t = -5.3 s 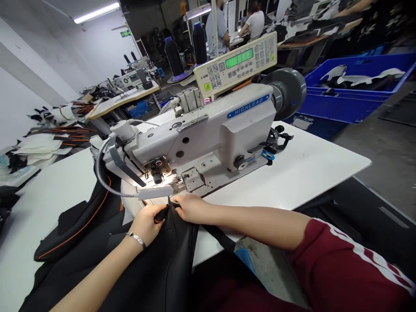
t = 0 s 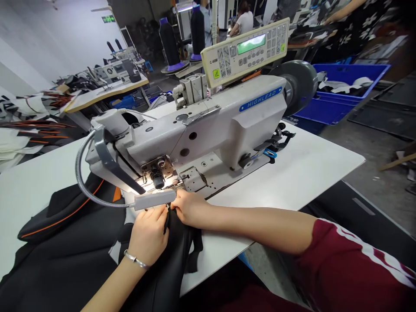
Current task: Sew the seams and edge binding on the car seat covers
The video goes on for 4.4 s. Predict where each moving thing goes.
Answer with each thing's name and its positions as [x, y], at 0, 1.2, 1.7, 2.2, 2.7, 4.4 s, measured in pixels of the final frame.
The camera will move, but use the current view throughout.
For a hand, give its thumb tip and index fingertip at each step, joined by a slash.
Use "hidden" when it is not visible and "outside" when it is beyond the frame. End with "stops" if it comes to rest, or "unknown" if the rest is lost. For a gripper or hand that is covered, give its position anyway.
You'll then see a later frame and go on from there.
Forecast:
black car seat cover with grey backing: [94, 251] [97, 237] [90, 249] [90, 263] [95, 250] [94, 225]
left hand: [161, 223]/[168, 210] [162, 209]/[167, 202] [160, 209]/[165, 198] [160, 211]/[166, 200] [159, 209]/[165, 198] [159, 198]/[155, 200]
right hand: [177, 209]/[174, 210] [178, 209]/[176, 207] [172, 204]/[171, 204] [173, 206]/[173, 206] [174, 207]/[173, 205] [168, 222]/[167, 209]

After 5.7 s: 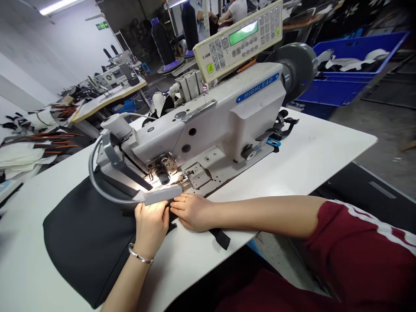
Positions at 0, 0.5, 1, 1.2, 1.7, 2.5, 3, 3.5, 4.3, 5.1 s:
black car seat cover with grey backing: [101, 225] [103, 222] [101, 219] [102, 219] [99, 224] [98, 214] [98, 214] [97, 216] [91, 208] outside
left hand: [164, 207]/[167, 202] [165, 204]/[167, 196] [168, 199]/[170, 200] [170, 200]/[171, 204] [170, 204]/[174, 199] [165, 200]/[170, 195] [166, 198]/[170, 198] [167, 200]/[173, 190] [131, 221]/[126, 213] outside
right hand: [178, 218]/[171, 210] [172, 225]/[169, 212] [162, 242]/[165, 220] [170, 236]/[172, 228] [181, 208]/[179, 208] [176, 210]/[174, 204] [178, 209]/[175, 204] [177, 209]/[173, 205] [167, 215]/[158, 201] [117, 286]/[143, 277]

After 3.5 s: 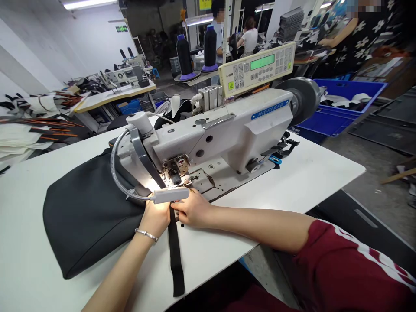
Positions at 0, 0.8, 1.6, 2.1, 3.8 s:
black car seat cover with grey backing: [98, 208] [93, 199] outside outside outside
blue thread snips: [275, 160] [275, 160] [275, 160] [275, 160] [221, 234]
left hand: [168, 201]/[175, 193] [130, 219]/[124, 209] outside [136, 310]/[137, 276] [148, 266]/[146, 265]
right hand: [177, 212]/[173, 208] [168, 217]/[160, 202] [112, 286]/[136, 280] [204, 224]/[200, 219] [221, 233]/[222, 233]

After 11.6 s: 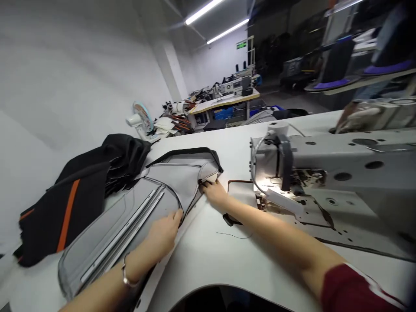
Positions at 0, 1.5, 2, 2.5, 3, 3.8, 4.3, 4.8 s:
black car seat cover with grey backing: [140, 217] [185, 205] [190, 194] [194, 202] [198, 209] [205, 207] [207, 211] [209, 206]
long white edge strip: [174, 247] [240, 264] [243, 254] [255, 273] [266, 299] [264, 306] [278, 287] [263, 295]
left hand: [164, 231]/[181, 214] [236, 204]/[241, 193] [235, 192]/[239, 190] [245, 200]/[249, 197] [261, 214]/[262, 210] [264, 216]/[265, 208] [269, 220]/[271, 216] [267, 235]/[270, 227]
right hand: [207, 200]/[201, 195] [231, 265]/[235, 228] [233, 262]/[236, 217] [248, 276]/[243, 225] [259, 293]/[255, 238] [265, 287]/[274, 297] outside outside/[265, 311]

